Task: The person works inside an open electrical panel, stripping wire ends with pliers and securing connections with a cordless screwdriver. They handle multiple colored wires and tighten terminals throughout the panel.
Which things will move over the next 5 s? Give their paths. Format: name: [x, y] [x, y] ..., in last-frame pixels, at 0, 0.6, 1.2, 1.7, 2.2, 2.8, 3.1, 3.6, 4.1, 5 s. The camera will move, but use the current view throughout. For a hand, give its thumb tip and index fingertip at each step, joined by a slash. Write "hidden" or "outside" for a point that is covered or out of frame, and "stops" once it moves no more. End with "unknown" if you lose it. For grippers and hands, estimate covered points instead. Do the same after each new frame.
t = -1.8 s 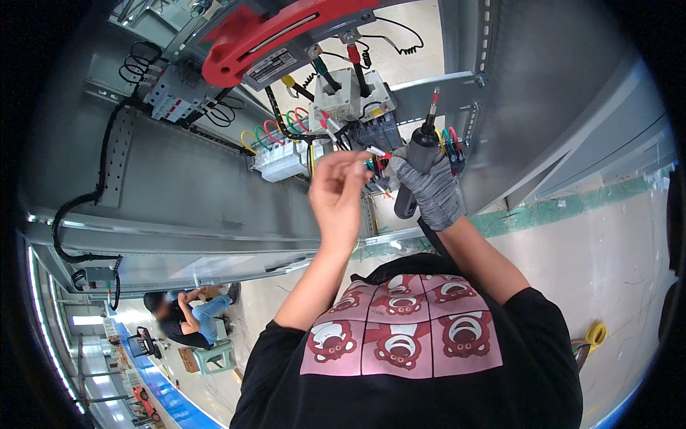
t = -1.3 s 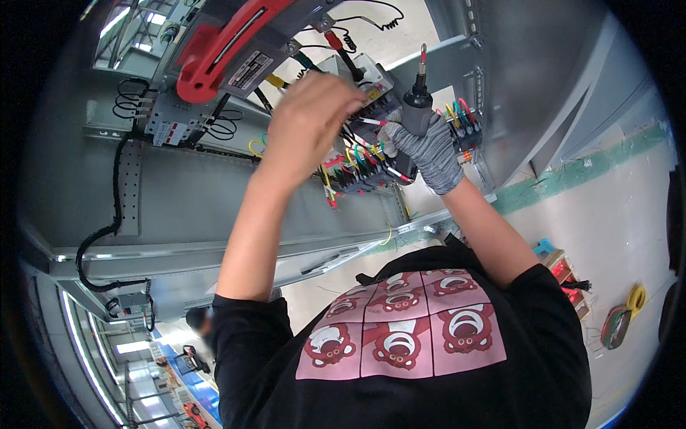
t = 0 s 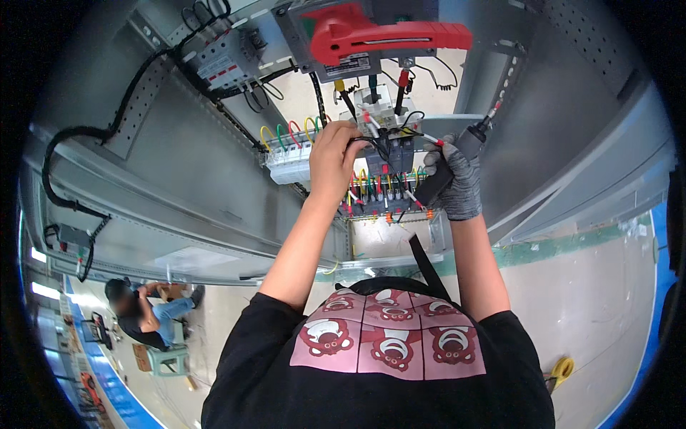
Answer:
dark gray cordless screwdriver: [454, 161] [459, 151] [475, 143] [455, 150] [414, 165] [410, 142] [402, 143] [400, 141] [404, 142] [406, 145]
black wire with white sleeve and red terminal: [430, 138] [434, 125] [449, 115] [433, 129] [401, 145] hidden hidden hidden hidden hidden
bundle of black and yellow wires: [367, 140] [367, 132] [381, 124] [362, 126] hidden hidden hidden hidden hidden hidden
left hand: [362, 143]/[355, 134] [365, 137]/[359, 132] [373, 126]/[365, 125] [362, 128]/[356, 120] [369, 144]/[370, 131] [381, 130]/[400, 131] [384, 134]/[394, 133] [384, 131]/[395, 126] stops
right hand: [444, 145]/[444, 140] [450, 134]/[447, 128] [467, 126]/[467, 122] [439, 138]/[440, 135] [405, 153]/[403, 149] [387, 137]/[392, 144] [381, 138]/[387, 136] [381, 135]/[391, 132] [384, 134]/[389, 134] [383, 137]/[387, 138]

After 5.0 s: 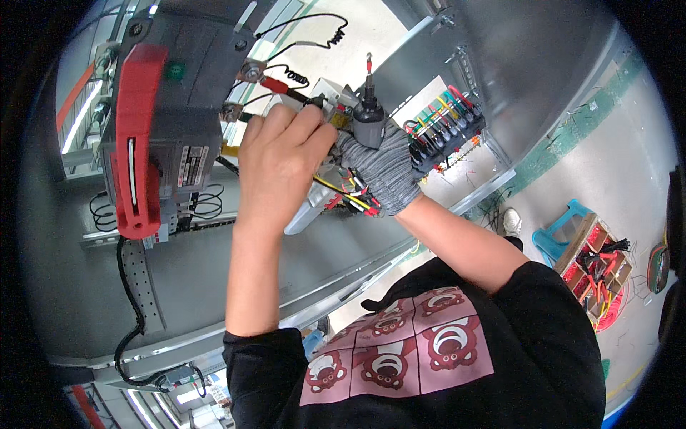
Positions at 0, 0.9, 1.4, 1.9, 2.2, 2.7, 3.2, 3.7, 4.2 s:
dark gray cordless screwdriver: [369, 125] [370, 130] [383, 137] [423, 187] [413, 213] [397, 214] [392, 216] [393, 225] [390, 228]
left hand: [320, 148]/[325, 136] [325, 126]/[335, 117] [319, 129]/[337, 117] [319, 128]/[334, 117] [323, 130]/[335, 119] [317, 133]/[332, 122] [317, 132]/[330, 121] [318, 138]/[324, 129] [316, 151]/[319, 139]
right hand: [337, 140]/[343, 136] [340, 132]/[342, 121] [361, 124]/[352, 122] [433, 162]/[404, 167] [410, 223]/[404, 181] [390, 220]/[386, 182] [384, 225]/[380, 190] [385, 223]/[371, 218] [379, 222]/[365, 215]

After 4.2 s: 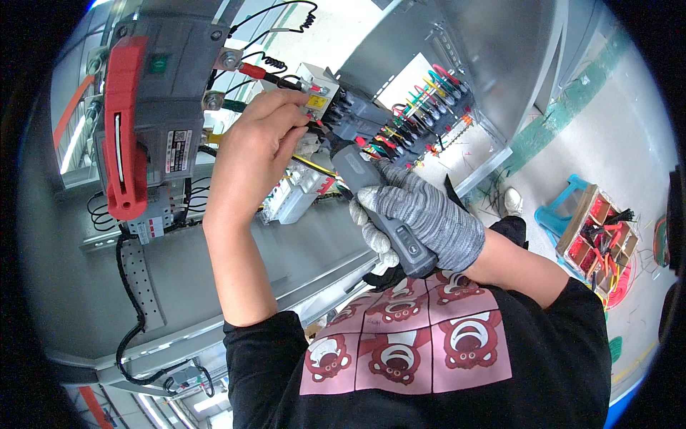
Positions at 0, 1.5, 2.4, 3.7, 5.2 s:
dark gray cordless screwdriver: [377, 201] [542, 195] [555, 245] [496, 232] [475, 251]
left hand: [298, 131]/[299, 119] [315, 130]/[314, 116] [339, 128]/[345, 119] [421, 205]/[421, 205] [452, 207]/[459, 204]
right hand: [364, 194]/[351, 190] [532, 197]/[533, 176] [547, 243]/[547, 228] [485, 235]/[490, 236] [472, 253]/[478, 230]

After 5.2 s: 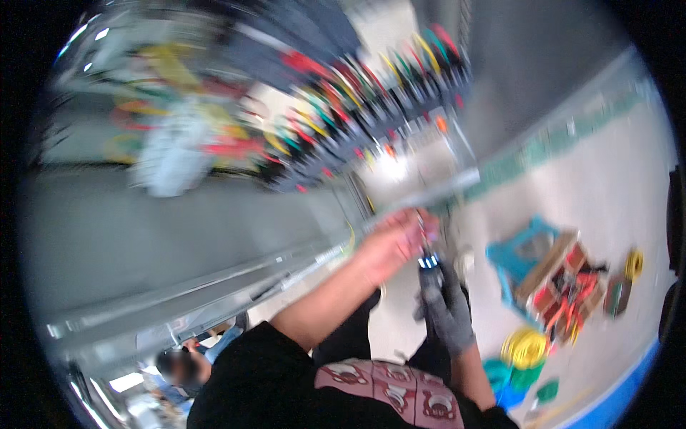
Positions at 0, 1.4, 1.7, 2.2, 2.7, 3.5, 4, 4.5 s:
dark gray cordless screwdriver: [432, 287] [470, 333] [539, 302] [549, 206] [528, 194] [541, 220] [508, 207] [504, 219]
bundle of black and yellow wires: hidden [209, 48] [213, 37] [198, 40] [178, 38] [155, 46] [156, 54] [155, 62]
left hand: [414, 221]/[424, 220] [354, 2]/outside [313, 36]/[264, 31] [288, 17]/[232, 9] [249, 1]/outside outside outside [293, 1]/outside
right hand: [429, 291]/[439, 259] [455, 121]/[470, 16] [516, 18]/outside [451, 26]/outside [408, 18]/outside [418, 35]/outside [389, 37]/[345, 1] [382, 36]/[340, 4]

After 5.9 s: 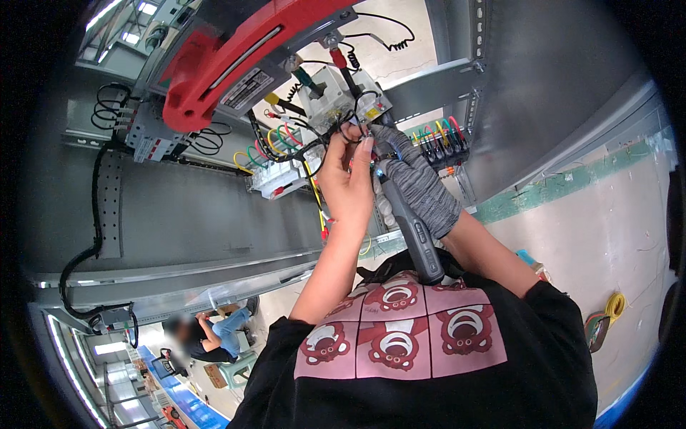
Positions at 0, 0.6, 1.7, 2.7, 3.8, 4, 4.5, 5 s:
dark gray cordless screwdriver: [409, 225] [409, 217] [408, 220] [401, 221] [399, 223] [399, 223] [401, 216] [404, 211]
left hand: [366, 141]/[361, 131] [363, 141]/[361, 122] [364, 138]/[364, 130] [350, 146]/[354, 124] [349, 142]/[356, 123] [351, 139]/[356, 124] [351, 137]/[357, 121] [355, 132]/[359, 121]
right hand: [379, 160]/[371, 131] [382, 156]/[373, 129] [379, 158]/[370, 129] [373, 157]/[368, 126] [374, 161]/[371, 129] [375, 162]/[373, 129] [384, 165]/[375, 165] [412, 216]/[392, 200]

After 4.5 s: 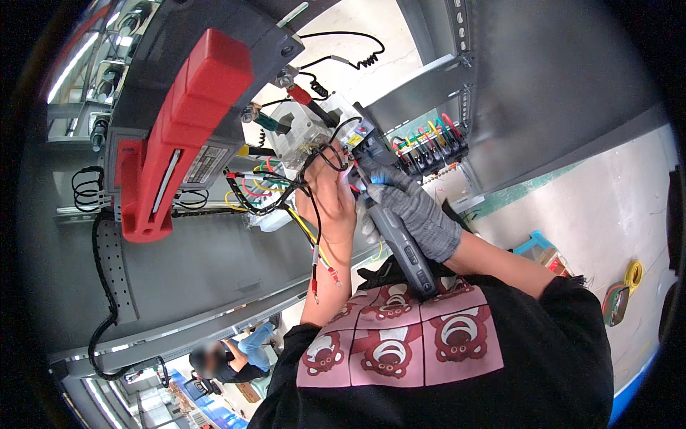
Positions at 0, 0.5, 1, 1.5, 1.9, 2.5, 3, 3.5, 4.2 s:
bundle of black and yellow wires: [289, 190] [291, 191] [290, 190] [291, 187] [291, 185] [290, 188] [290, 189] [288, 191] [297, 223]
right hand: [374, 192]/[365, 191] [409, 244]/[389, 224] [400, 249]/[389, 217] [398, 250]/[391, 210] [402, 247]/[388, 215] [399, 246]/[387, 221] [401, 244]/[388, 225] [399, 237]/[387, 223] [391, 229]/[378, 245]

